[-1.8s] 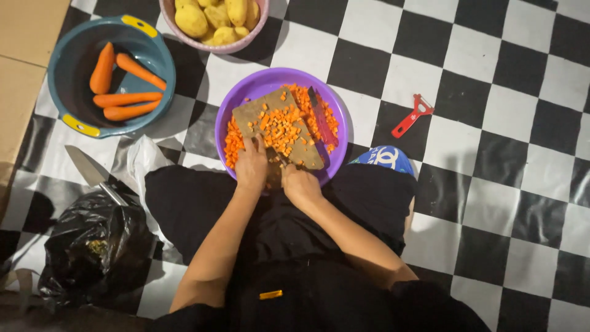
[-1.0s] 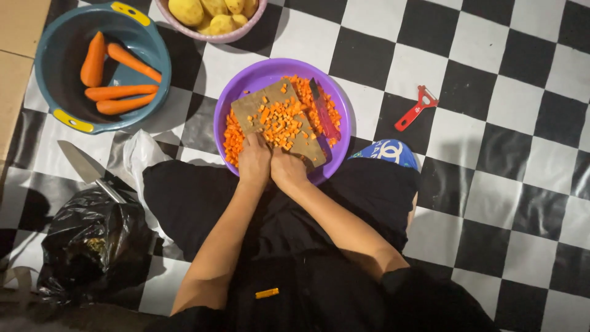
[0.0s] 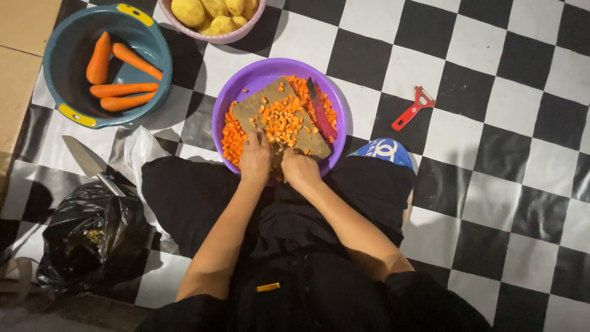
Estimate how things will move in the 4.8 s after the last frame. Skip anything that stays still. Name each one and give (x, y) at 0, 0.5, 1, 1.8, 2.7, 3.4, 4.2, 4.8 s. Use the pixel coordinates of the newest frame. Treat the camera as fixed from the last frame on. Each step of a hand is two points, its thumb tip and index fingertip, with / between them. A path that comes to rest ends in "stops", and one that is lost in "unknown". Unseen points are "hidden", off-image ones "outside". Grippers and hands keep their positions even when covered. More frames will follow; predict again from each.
left hand: (266, 144)/(260, 130) (264, 143)/(262, 135) (268, 144)/(263, 132) (259, 146)/(257, 137) (259, 143)/(257, 138) (266, 140)/(264, 135) (272, 145)/(268, 141) (272, 145)/(268, 139)

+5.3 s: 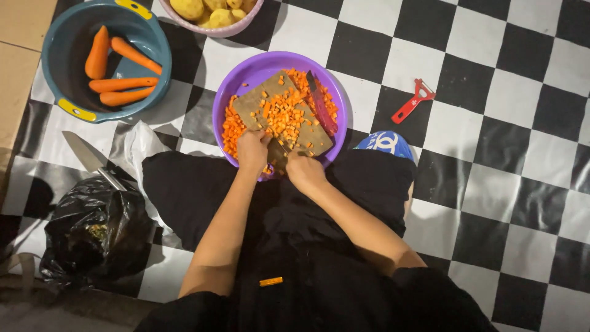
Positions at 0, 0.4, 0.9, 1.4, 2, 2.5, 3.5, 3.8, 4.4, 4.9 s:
paring knife with red and white handle: (289, 154) (282, 145) (288, 149) (291, 154) (288, 162) (280, 150) (290, 156) (282, 157) (284, 161) (290, 161)
left hand: (270, 137)/(266, 138) (265, 137)/(264, 139) (263, 140)/(264, 140) (264, 137)/(262, 137) (261, 142)/(265, 142) (261, 140)/(261, 142) (264, 143)/(261, 147) (264, 143)/(263, 148) (256, 141)/(258, 146) (272, 148)/(271, 146)
right hand: (290, 162)/(295, 164) (285, 152)/(288, 150) (290, 159)/(293, 161) (292, 164)/(296, 165) (291, 168)/(294, 169) (283, 157)/(286, 159) (290, 169)/(296, 170) (283, 165)/(289, 166) (286, 171)/(292, 173) (289, 172)/(297, 173)

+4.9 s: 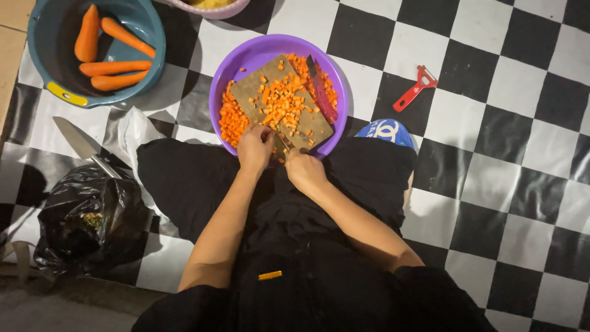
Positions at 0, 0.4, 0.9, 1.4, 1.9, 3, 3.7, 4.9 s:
paring knife with red and white handle: (289, 149) (286, 147) (302, 149) (297, 149) (301, 155) (297, 150) (292, 140) (283, 138)
left hand: (272, 136)/(270, 133) (272, 138)/(271, 135) (282, 140)/(282, 135) (281, 138)/(280, 135) (275, 128)/(268, 117) (265, 123)/(263, 120) (269, 130)/(267, 122) (266, 131)/(264, 130)
right hand: (289, 161)/(297, 162) (287, 158)/(293, 159) (301, 163)/(307, 165) (298, 162)/(303, 163) (302, 166)/(308, 168) (294, 157)/(302, 161) (294, 149)/(300, 151) (283, 147)/(289, 148)

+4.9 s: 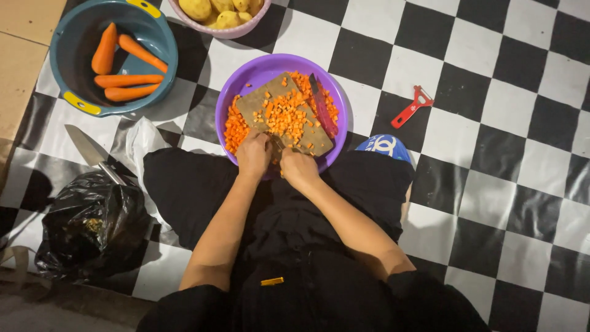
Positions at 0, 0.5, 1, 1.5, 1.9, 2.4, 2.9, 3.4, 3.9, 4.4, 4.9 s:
paring knife with red and white handle: (285, 151) (298, 153) (325, 135) (327, 129) (325, 129) (319, 129) (310, 125) (304, 126) (330, 134) (321, 134) (313, 133)
pile of diced carrot: (285, 116) (285, 116) (288, 115) (247, 134) (234, 134) stops
left hand: (269, 144)/(268, 143) (287, 136)/(276, 132) (292, 114)/(281, 100) (284, 122)/(279, 117) (262, 115)/(252, 100) (296, 110)/(294, 111) (291, 109)/(291, 113) (290, 108)/(288, 117) (300, 109)/(300, 110) (304, 117)/(300, 115) (302, 113)/(299, 116)
right hand: (285, 160)/(290, 161) (297, 153)/(296, 162) (317, 136)/(321, 141) (317, 140)/(326, 139) (317, 141)/(323, 138) (317, 134)/(321, 138) (309, 137)/(314, 137) (304, 137)/(306, 133) (329, 141)/(332, 146) (320, 141)/(325, 145) (311, 140)/(316, 141)

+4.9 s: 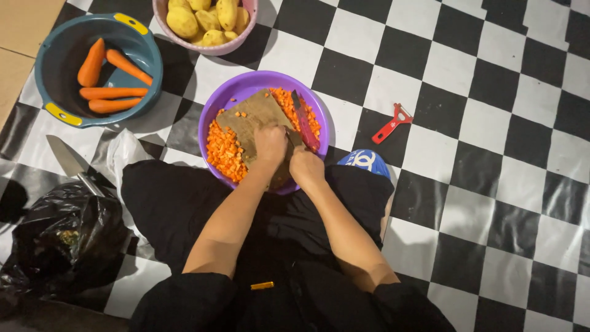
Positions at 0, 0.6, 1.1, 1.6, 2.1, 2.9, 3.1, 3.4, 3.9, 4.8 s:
wooden cutting board: (259, 136) (259, 136) (259, 136) (258, 144) (266, 133) (265, 121) (269, 116) (274, 119) (266, 142) (243, 147)
paring knife with red and white handle: (298, 149) (309, 145) (307, 147) (307, 140) (323, 129) (331, 125) (338, 129) (338, 127) (319, 146) (334, 114)
pile of diced carrot: (224, 151) (224, 151) (212, 154) (209, 151) (209, 151) (214, 145) (221, 150) (215, 150) (215, 157) (215, 157)
left hand: (287, 131)/(284, 134) (297, 142)/(292, 133) (237, 136)/(232, 131) (250, 130)/(243, 113) (264, 133)/(256, 113) (250, 142)/(231, 125) (277, 150)/(273, 132) (248, 148)/(245, 129) (235, 148)/(228, 125) (272, 154)/(265, 138)
right hand: (296, 157)/(300, 157) (309, 147)/(311, 154) (306, 150)/(309, 156) (295, 146)/(302, 143) (310, 133)/(318, 133) (313, 128)/(322, 130) (319, 127)/(328, 128) (321, 127)/(330, 129) (305, 142)/(314, 136) (328, 115)/(330, 120)

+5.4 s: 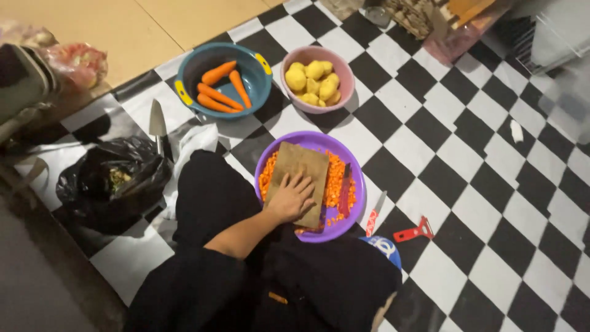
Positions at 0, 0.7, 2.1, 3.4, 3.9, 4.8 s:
dark red knife: (345, 190) (345, 190) (345, 190) (339, 182) (316, 186) (310, 180)
thick peeled carrot: (218, 73) (218, 73) (278, 83) (303, 164) (308, 172) (309, 174)
left hand: (314, 203)/(313, 186) (312, 199)/(313, 181) (273, 102)/(272, 92) (299, 176)/(291, 168) (297, 184)/(295, 176) (293, 184)/(288, 179)
right hand: (421, 213)/(426, 201) (413, 202)/(418, 185) (422, 68)/(434, 66) (327, 198)/(338, 191) (311, 190)/(312, 190) (307, 195)/(305, 192)

